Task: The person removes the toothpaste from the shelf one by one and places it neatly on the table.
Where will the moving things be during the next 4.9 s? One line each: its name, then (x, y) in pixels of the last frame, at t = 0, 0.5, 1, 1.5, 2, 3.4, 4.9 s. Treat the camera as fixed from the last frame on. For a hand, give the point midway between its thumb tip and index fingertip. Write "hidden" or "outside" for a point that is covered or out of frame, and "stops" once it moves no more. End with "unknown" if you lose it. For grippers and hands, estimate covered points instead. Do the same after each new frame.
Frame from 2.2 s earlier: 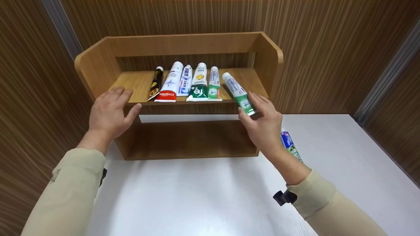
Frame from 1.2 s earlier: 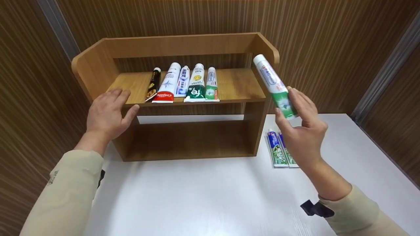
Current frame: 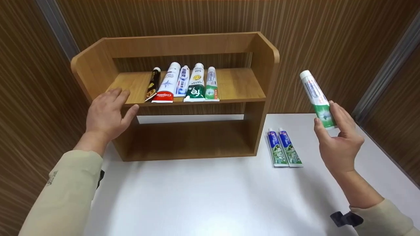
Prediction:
slim white and green toothpaste tube: (318, 100) (312, 117) (310, 129) (310, 134) (307, 138) (301, 147) (299, 148)
right hand: (327, 111) (321, 124) (319, 135) (318, 139) (315, 142) (306, 151) (304, 155)

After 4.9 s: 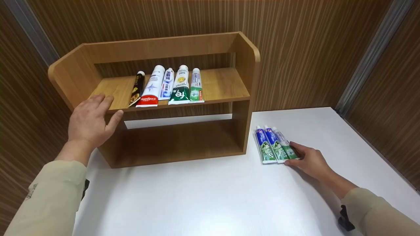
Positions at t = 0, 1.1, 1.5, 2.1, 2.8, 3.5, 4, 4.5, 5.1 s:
right hand: (291, 151) (288, 150) (286, 146) (270, 139) (241, 119) (208, 93) (197, 88) (196, 91) (194, 95)

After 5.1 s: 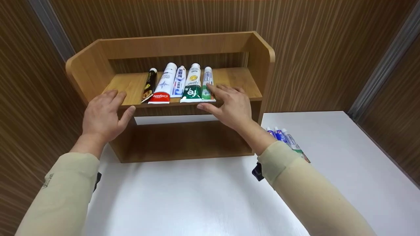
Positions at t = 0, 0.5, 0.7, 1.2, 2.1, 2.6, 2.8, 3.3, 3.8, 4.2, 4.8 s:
slim white and green toothpaste tube: (208, 84) (208, 84) (208, 84) (209, 85) (210, 85) (215, 86) (217, 87) (223, 87) (229, 83) (236, 76) (261, 68)
right hand: (206, 94) (207, 94) (208, 94) (209, 93) (214, 92) (221, 90) (224, 91) (232, 91) (239, 89) (248, 85) (274, 80)

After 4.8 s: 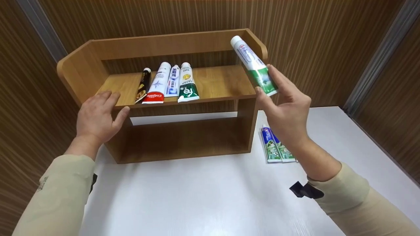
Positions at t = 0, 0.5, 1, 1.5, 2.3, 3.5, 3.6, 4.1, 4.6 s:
slim white and green toothpaste tube: (253, 66) (275, 63) (299, 67) (311, 79) (312, 103) (308, 125) (308, 126) (307, 131) (302, 136)
right hand: (266, 77) (289, 75) (312, 79) (323, 90) (323, 109) (318, 127) (318, 128) (316, 132) (311, 135)

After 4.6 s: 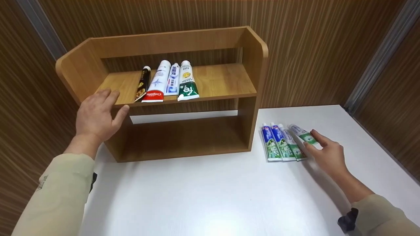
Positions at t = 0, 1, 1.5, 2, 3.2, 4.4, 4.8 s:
slim white and green toothpaste tube: (303, 134) (302, 140) (300, 141) (299, 141) (298, 141) (292, 140) (292, 140)
right hand: (312, 134) (309, 143) (307, 147) (307, 149) (306, 150) (286, 135) (259, 127)

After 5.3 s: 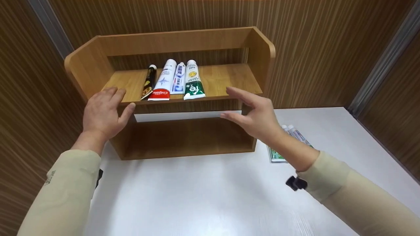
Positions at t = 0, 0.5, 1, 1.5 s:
right hand: (227, 101) (204, 84) (197, 83) (193, 87)

